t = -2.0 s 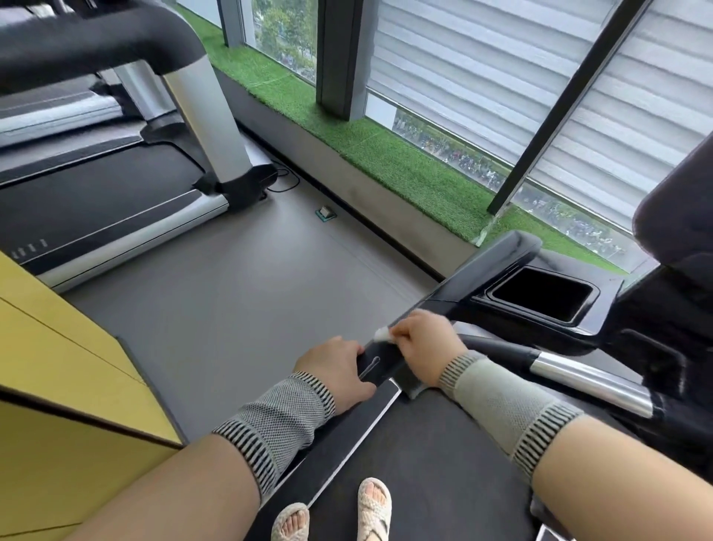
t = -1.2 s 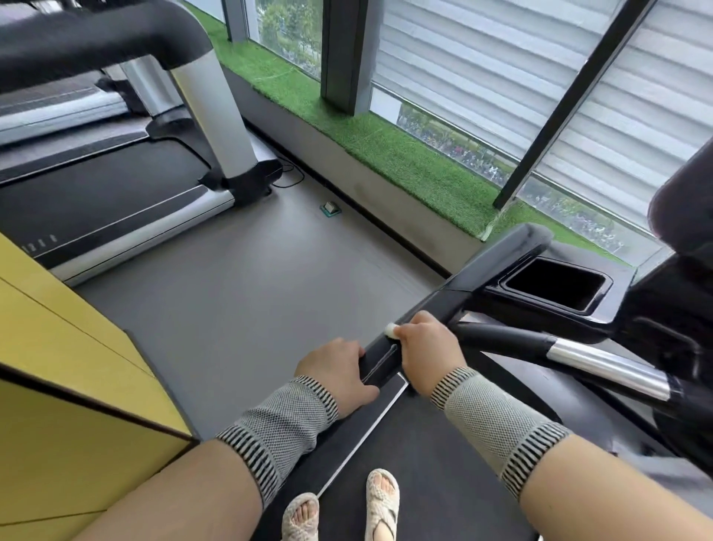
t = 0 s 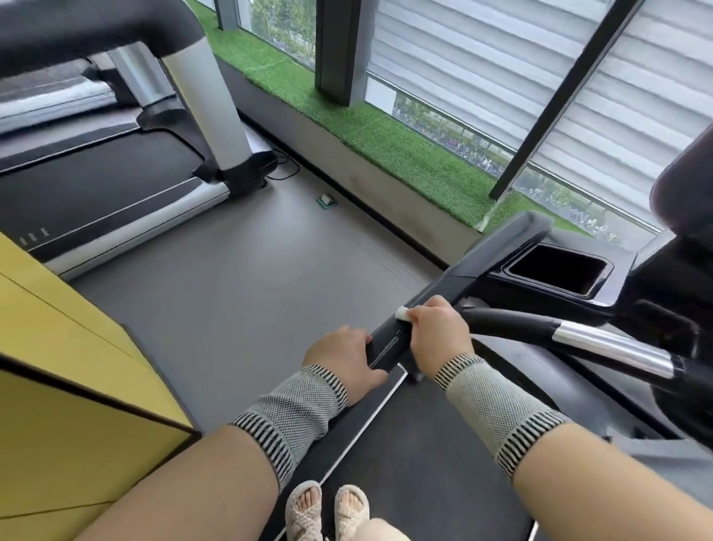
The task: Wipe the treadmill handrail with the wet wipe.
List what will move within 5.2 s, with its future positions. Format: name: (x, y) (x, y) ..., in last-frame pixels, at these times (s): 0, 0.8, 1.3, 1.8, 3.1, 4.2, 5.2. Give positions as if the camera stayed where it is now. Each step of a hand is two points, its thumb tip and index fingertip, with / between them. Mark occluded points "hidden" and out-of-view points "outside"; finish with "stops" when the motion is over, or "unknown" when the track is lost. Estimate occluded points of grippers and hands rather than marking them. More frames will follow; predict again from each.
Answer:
white wet wipe: (403, 313) (403, 315) (393, 329) (375, 346) (352, 360) (379, 350) (329, 393)
left hand: (387, 368)/(371, 335) (373, 384)/(362, 354) (368, 389)/(358, 353) (367, 388)/(354, 362) (361, 396)/(346, 374) (342, 418)/(334, 381) (325, 430)/(318, 391)
right hand: (412, 318)/(401, 306) (415, 311)/(403, 306) (400, 333)/(391, 321) (379, 352)/(370, 336) (353, 366)/(342, 351) (383, 351)/(380, 346) (334, 395)/(329, 384)

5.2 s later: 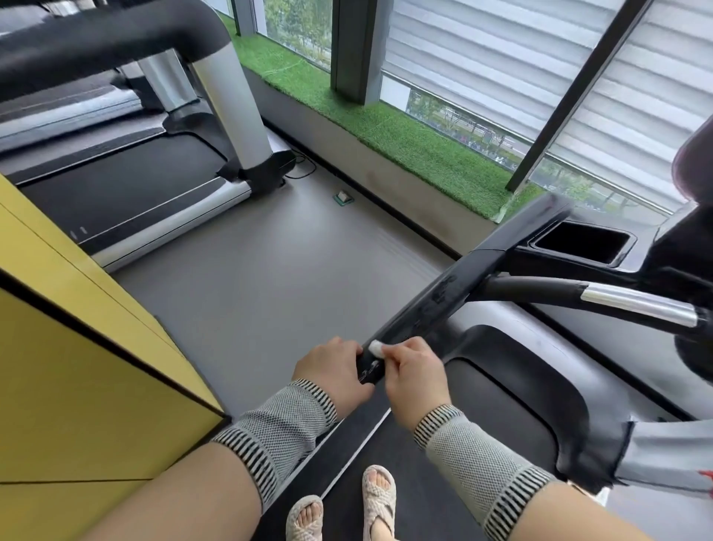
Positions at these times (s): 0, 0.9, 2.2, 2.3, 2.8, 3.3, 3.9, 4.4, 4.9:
white wet wipe: (377, 349) (354, 360) (349, 374) (377, 345) (350, 372) (337, 385) (346, 408) (389, 320) (365, 351)
left hand: (374, 381)/(364, 350) (363, 396)/(352, 373) (345, 410)/(338, 378) (342, 413)/(335, 376) (337, 418)/(326, 387) (339, 421)/(327, 393) (338, 384)/(328, 394) (319, 381)/(326, 372) (310, 398)/(323, 380)
right hand: (382, 350)/(375, 343) (360, 360)/(349, 352) (356, 373)/(351, 368) (383, 351)/(379, 344) (350, 371)/(347, 363) (349, 376)/(341, 375) (329, 421)/(346, 411) (394, 323)/(400, 320) (373, 356)/(365, 340)

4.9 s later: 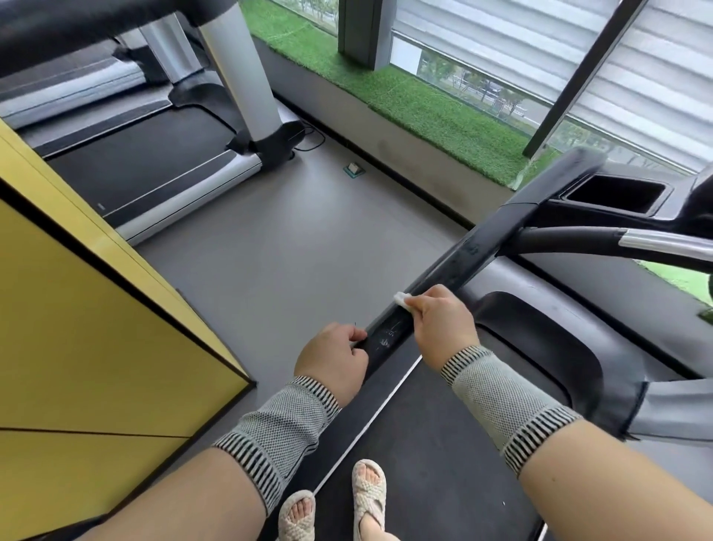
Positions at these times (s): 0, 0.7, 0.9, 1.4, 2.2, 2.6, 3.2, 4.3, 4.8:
white wet wipe: (403, 300) (395, 322) (366, 346) (361, 352) (395, 326) (344, 376) (362, 337) (314, 393) (313, 400)
left hand: (355, 342)/(365, 327) (361, 362)/(351, 340) (362, 377)/(350, 344) (354, 387)/(347, 350) (352, 384)/(344, 348) (349, 392)/(343, 364) (334, 410)/(327, 372) (319, 424)/(312, 393) (311, 434)/(303, 397)
right hand: (412, 304)/(402, 291) (401, 326)/(394, 315) (372, 349)/(367, 343) (368, 352)/(360, 344) (405, 332)/(396, 322) (355, 376)/(342, 366) (373, 342)/(362, 329) (326, 392)/(311, 384) (321, 395)/(308, 382)

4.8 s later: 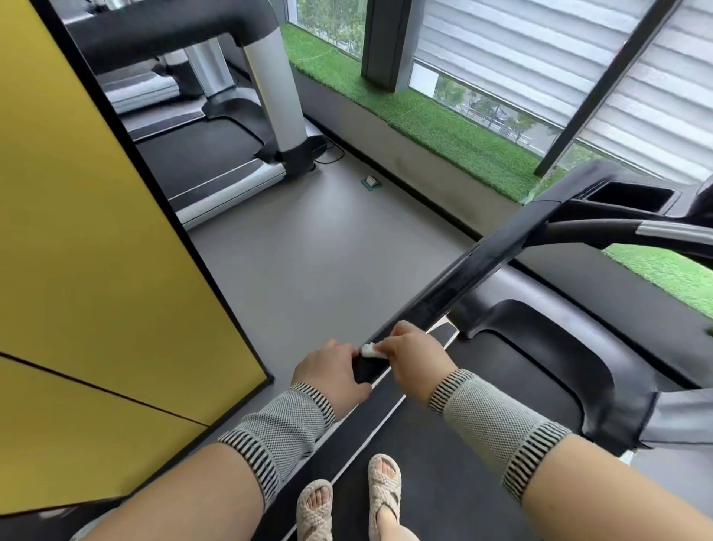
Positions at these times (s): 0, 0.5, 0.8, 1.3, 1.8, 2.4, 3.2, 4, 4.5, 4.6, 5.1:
white wet wipe: (371, 351) (387, 337) (367, 361) (387, 353) (395, 334) (352, 367) (334, 386) (349, 358) (329, 380) (311, 400) (310, 406)
left hand: (370, 379)/(360, 351) (365, 389)/(355, 359) (363, 391)/(354, 363) (357, 393)/(347, 359) (354, 392)/(345, 357) (347, 405)/(332, 375) (322, 427)/(313, 392) (321, 424)/(311, 391) (322, 428)/(308, 400) (318, 431)/(306, 404) (308, 441)/(297, 406)
right hand: (380, 346)/(366, 337) (391, 339)/(380, 329) (377, 363)/(369, 354) (390, 357)/(385, 350) (402, 345)/(397, 334) (355, 377)/(350, 359) (337, 390)/(329, 383) (362, 362)/(350, 349) (337, 386)/(330, 378) (321, 407)/(316, 400) (322, 404)/(309, 388)

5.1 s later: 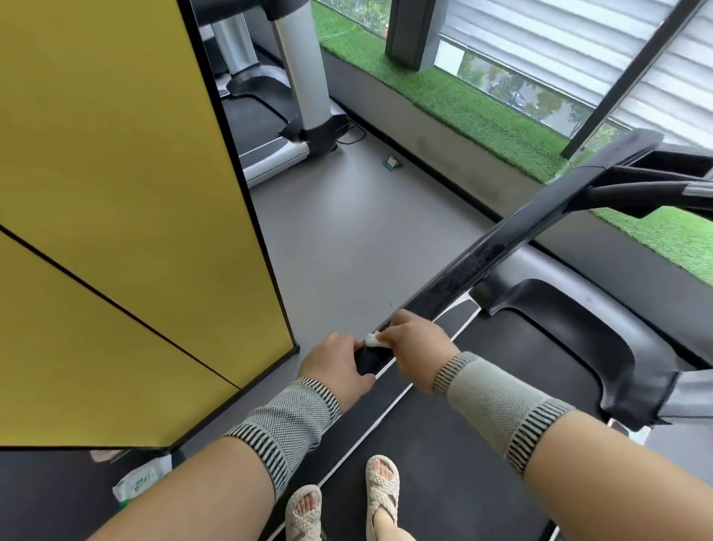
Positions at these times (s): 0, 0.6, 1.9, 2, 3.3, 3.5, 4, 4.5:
white wet wipe: (374, 340) (390, 321) (386, 348) (368, 366) (368, 351) (355, 360) (347, 359) (349, 349)
left hand: (375, 369)/(360, 341) (373, 371)/(358, 349) (357, 378)/(350, 352) (359, 378)/(350, 354) (353, 397)/(343, 363) (353, 397)/(345, 369) (335, 413)/(327, 378) (323, 413)/(317, 381)
right hand: (387, 338)/(372, 326) (399, 327)/(386, 315) (394, 359)/(387, 355) (378, 374)/(372, 373) (375, 353)/(370, 343) (365, 357)/(356, 348) (357, 362)/(347, 347) (356, 362)/(345, 340)

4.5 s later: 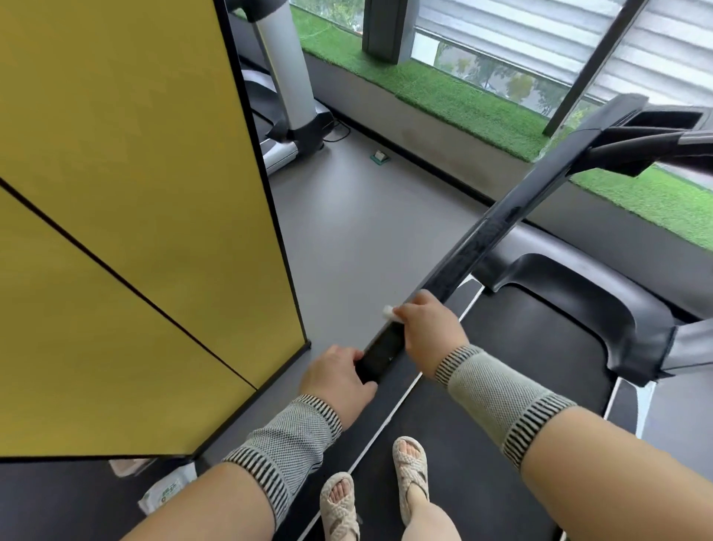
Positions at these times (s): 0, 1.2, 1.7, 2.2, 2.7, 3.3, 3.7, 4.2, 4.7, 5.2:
white wet wipe: (391, 313) (383, 328) (356, 361) (350, 376) (373, 354) (372, 409) (384, 399) (376, 392) (377, 360) (366, 385)
left hand: (376, 375)/(363, 348) (372, 376)/(355, 349) (341, 399)/(337, 366) (330, 405)/(335, 371) (340, 395)/(347, 361) (343, 395)/(357, 364) (380, 385)/(377, 383) (374, 395)/(372, 397) (340, 392)/(353, 382) (339, 396)/(352, 385)
right hand: (401, 323)/(386, 306) (388, 338)/(378, 318) (363, 361)/(350, 350) (362, 374)/(350, 368) (390, 361)/(381, 343) (378, 416)/(371, 401) (387, 398)/(393, 391) (367, 401)/(377, 397) (388, 365)/(384, 356) (372, 393)/(371, 387)

